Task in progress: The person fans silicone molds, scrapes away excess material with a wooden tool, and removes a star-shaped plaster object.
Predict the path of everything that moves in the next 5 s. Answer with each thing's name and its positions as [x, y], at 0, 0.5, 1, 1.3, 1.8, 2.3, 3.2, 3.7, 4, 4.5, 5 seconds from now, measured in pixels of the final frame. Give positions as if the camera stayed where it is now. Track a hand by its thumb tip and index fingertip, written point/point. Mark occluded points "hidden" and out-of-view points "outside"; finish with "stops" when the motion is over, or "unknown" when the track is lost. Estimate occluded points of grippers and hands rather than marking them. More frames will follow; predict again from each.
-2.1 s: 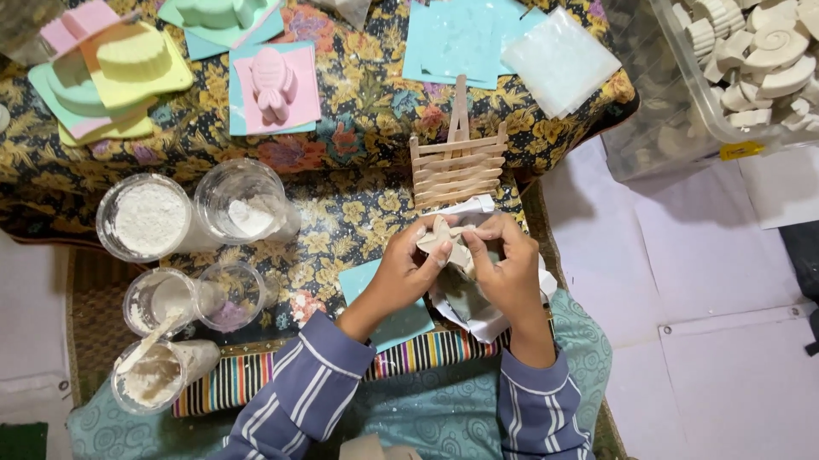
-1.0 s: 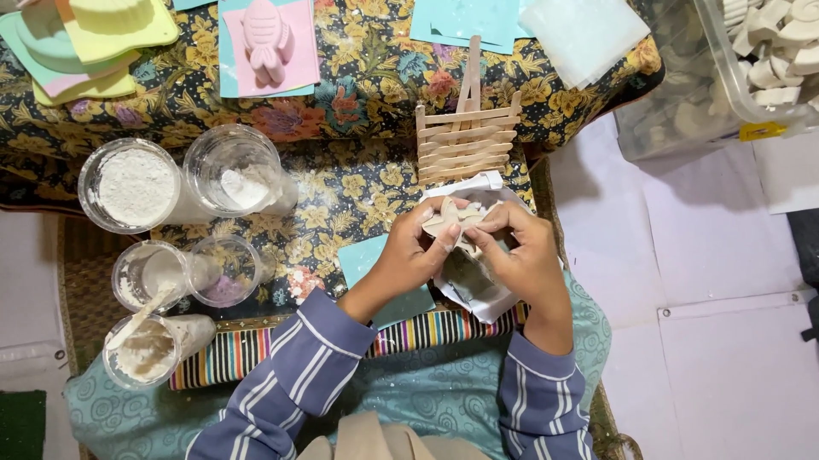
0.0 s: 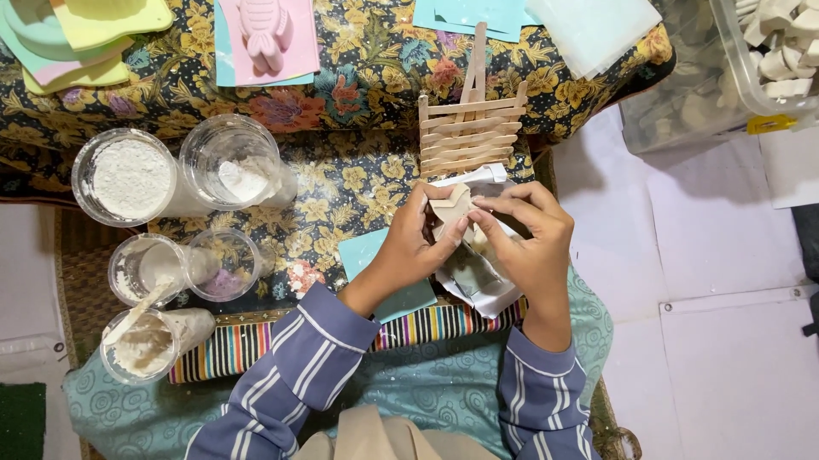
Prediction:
left hand: [462, 221]/[450, 193] [462, 221]/[448, 195] [465, 223]/[449, 198] [463, 222]/[446, 198] [461, 220]/[446, 196] [465, 218]/[453, 189] [459, 217]/[463, 192] [460, 215]/[463, 191] [456, 208]/[453, 194] [454, 204]/[458, 184] [461, 214]/[458, 179]
right hand: [470, 210]/[477, 202] [471, 199]/[474, 203] [472, 200]/[473, 202] [470, 199]/[471, 203] [468, 198]/[468, 204] [494, 200]/[493, 206] [480, 206]/[484, 211] [485, 211]/[487, 193] [479, 203]/[473, 212] [463, 211]/[478, 198] [522, 213]/[514, 169]

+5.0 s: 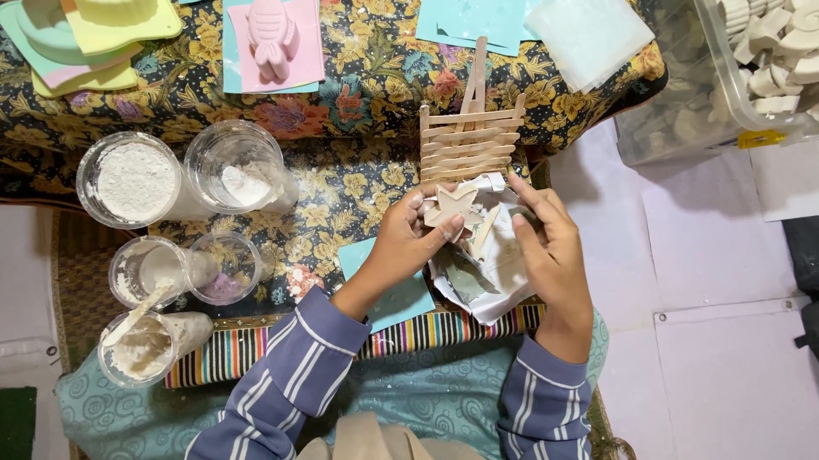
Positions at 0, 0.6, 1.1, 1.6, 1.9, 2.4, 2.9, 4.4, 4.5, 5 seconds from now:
left hand: [459, 221]/[456, 187] [459, 218]/[462, 198] [454, 215]/[459, 190] [460, 225]/[464, 198] [454, 222]/[457, 199] [455, 225]/[459, 197] [438, 211]/[446, 184] [454, 223]/[458, 195] stops
right hand: [519, 221]/[510, 178] [473, 215]/[488, 227] [473, 220]/[487, 230] [473, 218]/[488, 231] [471, 226]/[488, 238] [471, 224]/[488, 239] [490, 223]/[502, 231] [467, 219]/[482, 228] [479, 209]/[488, 220] [536, 204]/[548, 193]

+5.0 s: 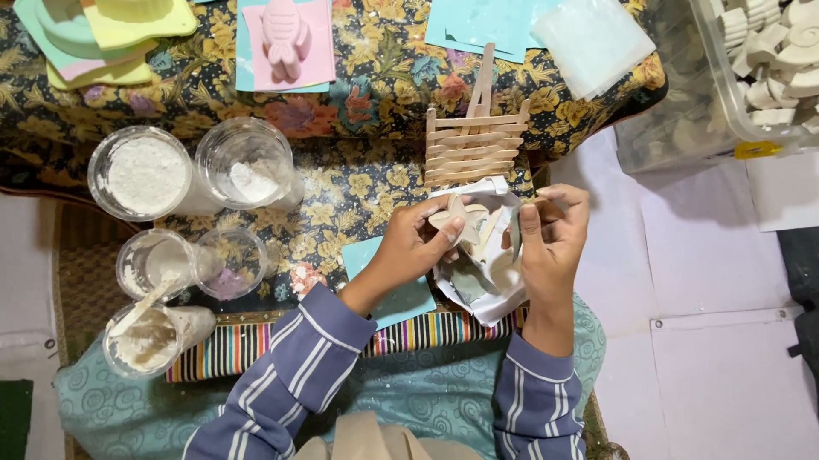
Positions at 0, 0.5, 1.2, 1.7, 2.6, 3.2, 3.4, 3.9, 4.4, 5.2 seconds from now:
small gray sandpaper scrap: [532, 201] [503, 206] [497, 200] [487, 209] [520, 202] [497, 204] [500, 204] [506, 213] [521, 214] [490, 216]
left hand: [456, 220]/[464, 198] [462, 234]/[462, 205] [462, 237]/[462, 211] [461, 234]/[464, 209] [453, 224]/[459, 204] stops
right hand: [536, 204]/[547, 195] [479, 224]/[483, 221] [474, 222]/[475, 211] [470, 213]/[469, 232] [517, 203]/[535, 175] [487, 206]/[500, 221] [487, 204]/[496, 221] [491, 210]/[506, 225] [504, 208]/[512, 227] [483, 210]/[483, 225]

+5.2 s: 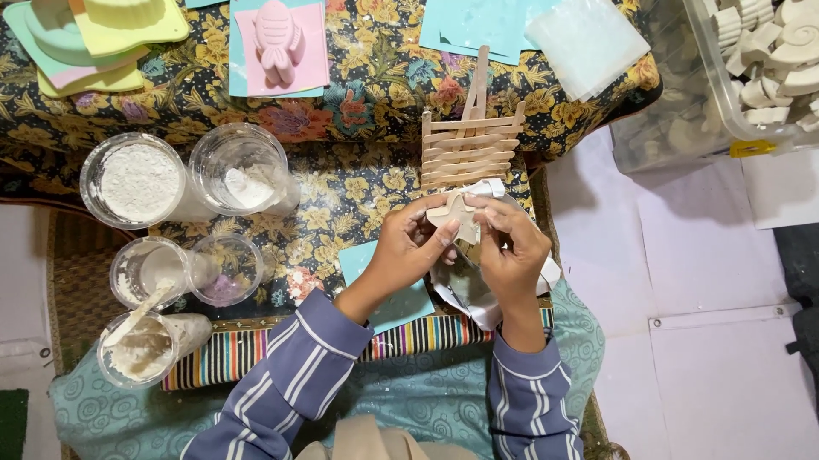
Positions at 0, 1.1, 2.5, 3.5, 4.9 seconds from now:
star-shaped plaster piece: [456, 218] [466, 230] [455, 220] [454, 229] [462, 241]
left hand: [451, 224]/[452, 199] [466, 248]/[467, 217] [452, 225]/[456, 201] [445, 221]/[459, 197] [454, 231]/[470, 223]
right hand: [479, 211]/[480, 227] [489, 202]/[478, 213] [464, 230]/[485, 242] [471, 225]/[491, 240] [484, 242]/[500, 247]

